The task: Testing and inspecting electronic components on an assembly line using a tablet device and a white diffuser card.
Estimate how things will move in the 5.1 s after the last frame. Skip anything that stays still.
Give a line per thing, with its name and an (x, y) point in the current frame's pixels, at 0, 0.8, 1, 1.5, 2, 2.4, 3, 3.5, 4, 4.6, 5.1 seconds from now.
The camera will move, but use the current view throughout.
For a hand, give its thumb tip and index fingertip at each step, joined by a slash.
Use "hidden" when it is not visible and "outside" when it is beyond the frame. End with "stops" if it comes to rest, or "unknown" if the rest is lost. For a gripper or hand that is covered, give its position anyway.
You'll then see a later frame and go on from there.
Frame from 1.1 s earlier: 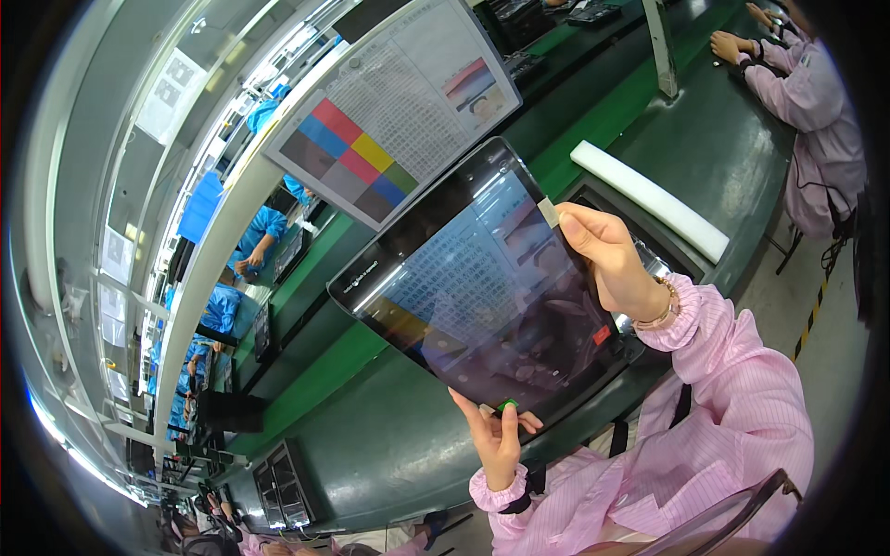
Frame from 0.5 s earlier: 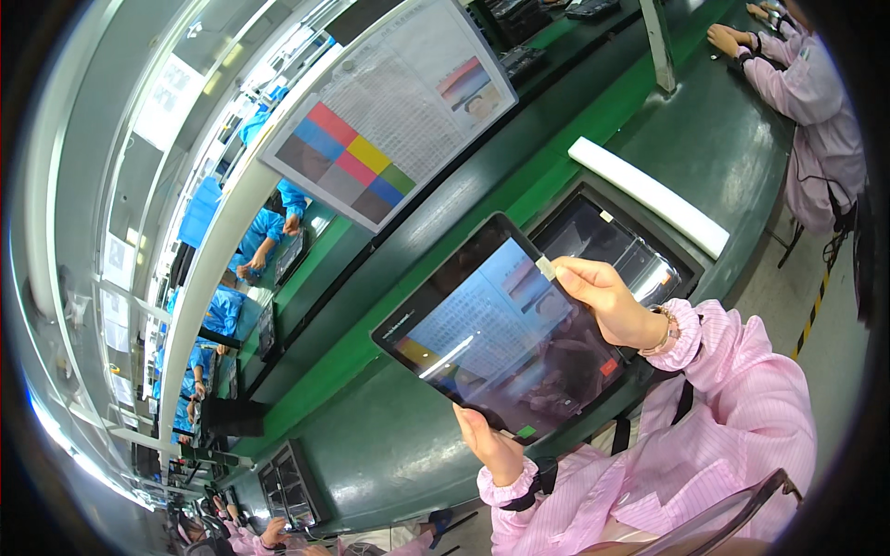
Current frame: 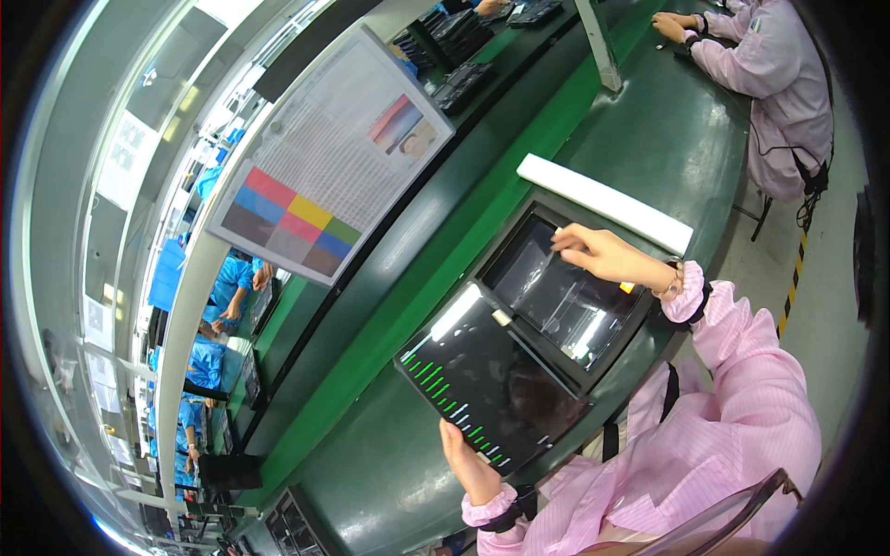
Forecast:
black tablet: (489, 378) (486, 440) stops
black tablet: (559, 292) (558, 289) (562, 287) (516, 340) (504, 384) (497, 387) (404, 312) (359, 252) (368, 247) (451, 344) (423, 330)
left hand: (449, 428)/(457, 410) (422, 428)/(401, 409) (433, 432)/(419, 409) (477, 421)/(492, 390) (473, 449)/(468, 424) (470, 447)/(469, 422) (414, 409)/(414, 380) (399, 340)/(411, 341) (401, 340)/(411, 332) (412, 364)/(384, 356) (518, 430)/(426, 415)
right hand: (565, 258)/(556, 246) (577, 245)/(583, 261) (573, 249)/(573, 265) (583, 306)/(599, 331) (518, 307)/(485, 262) (524, 297)/(511, 304) (458, 242)/(442, 265) (390, 178)/(380, 198) (402, 176)/(390, 196) (487, 275)/(477, 285) (524, 275)/(505, 289)

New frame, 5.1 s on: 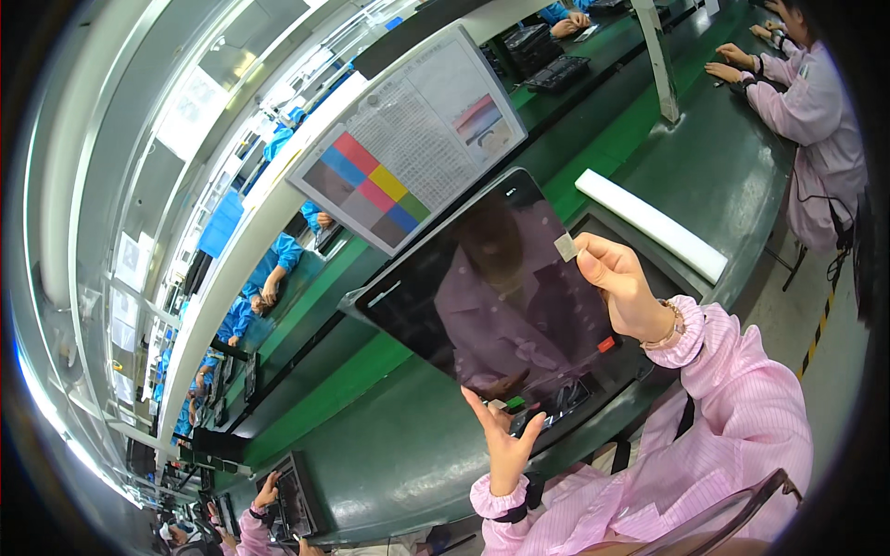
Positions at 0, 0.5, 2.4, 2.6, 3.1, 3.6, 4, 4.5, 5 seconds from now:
black tablet: (556, 406) (556, 406) (556, 406) (556, 406) (556, 406) (556, 406) (556, 406) (507, 371) (374, 425)
black tablet: (487, 295) (490, 303) (489, 302) (488, 306) (544, 350) (583, 329) (604, 298) (605, 298) (456, 374)
black two-slot tray: (598, 341) (598, 341) (598, 341) (598, 341) (598, 341) (598, 341) (598, 341) (544, 315) (377, 411)
left hand: (544, 418)/(461, 389) (530, 425)/(454, 403) (517, 428)/(447, 406) (501, 433)/(448, 406) (496, 409)/(506, 389) (532, 360)/(544, 347) (561, 317)/(576, 309) (569, 410)/(589, 391) (492, 468)/(510, 446)
right hand: (584, 259)/(564, 270) (580, 264)/(557, 277) (576, 264)/(559, 277) (576, 268)/(558, 284) (615, 244)/(584, 249) (691, 210)/(671, 206) (702, 287)/(692, 278) (681, 306)/(669, 271) (527, 391)/(518, 356)

